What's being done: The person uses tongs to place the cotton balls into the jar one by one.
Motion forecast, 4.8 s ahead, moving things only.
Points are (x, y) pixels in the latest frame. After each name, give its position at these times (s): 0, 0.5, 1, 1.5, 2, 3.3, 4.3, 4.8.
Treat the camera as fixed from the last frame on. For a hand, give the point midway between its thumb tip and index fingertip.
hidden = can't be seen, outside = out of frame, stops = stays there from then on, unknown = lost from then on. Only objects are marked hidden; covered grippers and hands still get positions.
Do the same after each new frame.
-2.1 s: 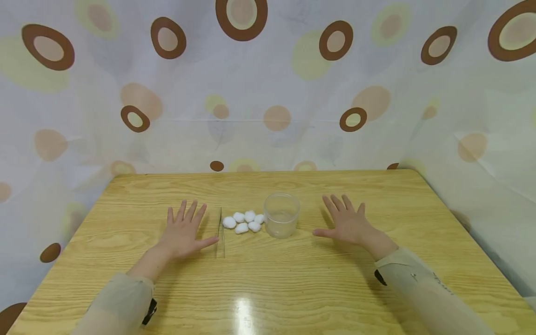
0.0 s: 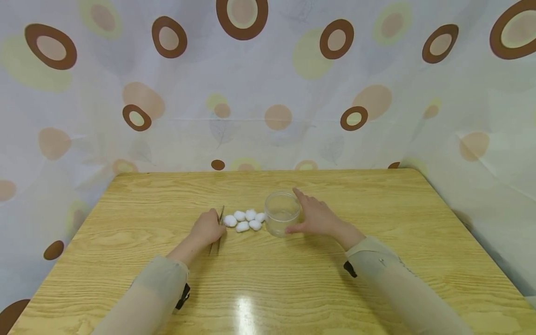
metal tweezers: (219, 230) (217, 229) (214, 225) (212, 219) (205, 208) (206, 204) (204, 198) (213, 190)
white cotton ball: (230, 221) (230, 221) (230, 221) (230, 221) (230, 221) (230, 221) (231, 211) (243, 202)
left hand: (228, 223) (226, 222) (224, 218) (222, 213) (216, 205) (214, 201) (214, 193) (224, 186)

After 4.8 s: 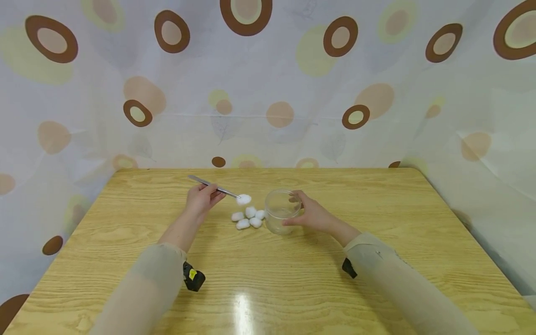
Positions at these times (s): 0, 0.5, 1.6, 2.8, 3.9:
metal tweezers: (214, 187) (232, 178) (256, 179) (223, 184) (209, 198)
white cotton ball: (244, 199) (262, 189) (284, 194) (289, 211) (289, 211)
left hand: (225, 184) (240, 176) (262, 176) (232, 181) (217, 193)

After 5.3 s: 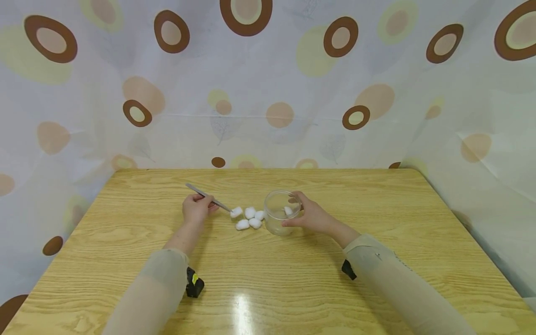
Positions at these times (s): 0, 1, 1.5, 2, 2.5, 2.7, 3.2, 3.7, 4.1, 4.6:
metal tweezers: (210, 198) (220, 180) (243, 175) (251, 176) (251, 177) (249, 176) (235, 177) (223, 185) (215, 191) (222, 197)
white cotton ball: (236, 212) (250, 191) (272, 187) (280, 188) (282, 229) stops
left hand: (218, 195) (228, 178) (249, 172) (256, 172) (257, 174) (255, 172) (242, 173) (229, 182) (223, 187) (228, 193)

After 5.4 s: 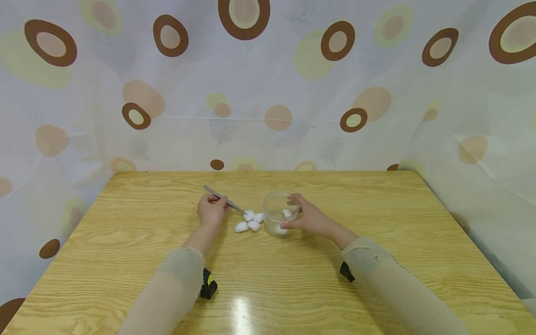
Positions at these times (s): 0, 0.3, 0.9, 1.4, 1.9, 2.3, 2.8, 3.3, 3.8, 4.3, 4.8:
metal tweezers: (226, 200) (221, 199) (217, 194) (217, 190) (222, 188) (236, 185) (248, 184) (253, 185) (237, 186) (224, 195) (213, 201)
white cotton ball: (249, 215) (247, 213) (245, 205) (246, 201) (252, 198) (265, 196) (277, 196) (283, 205) (282, 218) stops
left hand: (232, 196) (228, 195) (223, 191) (223, 188) (228, 183) (240, 181) (251, 180) (255, 180) (241, 182) (229, 191) (220, 198)

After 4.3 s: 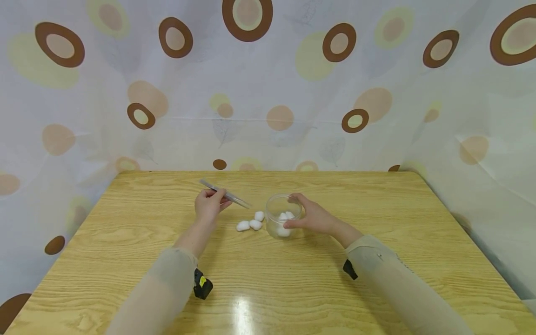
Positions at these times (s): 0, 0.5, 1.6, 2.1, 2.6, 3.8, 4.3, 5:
metal tweezers: (226, 194) (215, 200) (220, 208) (217, 203) (223, 191) (247, 183) (252, 183) (254, 184)
white cotton ball: (243, 225) (243, 225) (244, 225) (243, 217) (252, 203) (276, 195) (281, 196) (282, 223)
left hand: (231, 190) (222, 197) (227, 203) (223, 199) (229, 188) (251, 180) (256, 179) (257, 180)

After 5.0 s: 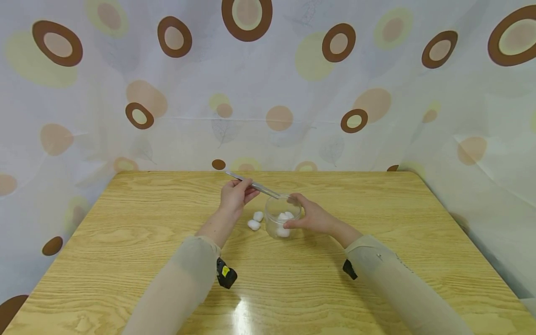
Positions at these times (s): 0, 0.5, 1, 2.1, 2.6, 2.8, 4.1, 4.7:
metal tweezers: (253, 184) (236, 190) (227, 198) (228, 207) (229, 209) (229, 209) (228, 191) (241, 183)
white cotton ball: (254, 225) (254, 225) (254, 225) (254, 225) (254, 226) (255, 226) (257, 203) (271, 197)
left hand: (256, 180) (241, 185) (233, 193) (235, 203) (236, 205) (235, 204) (233, 186) (245, 179)

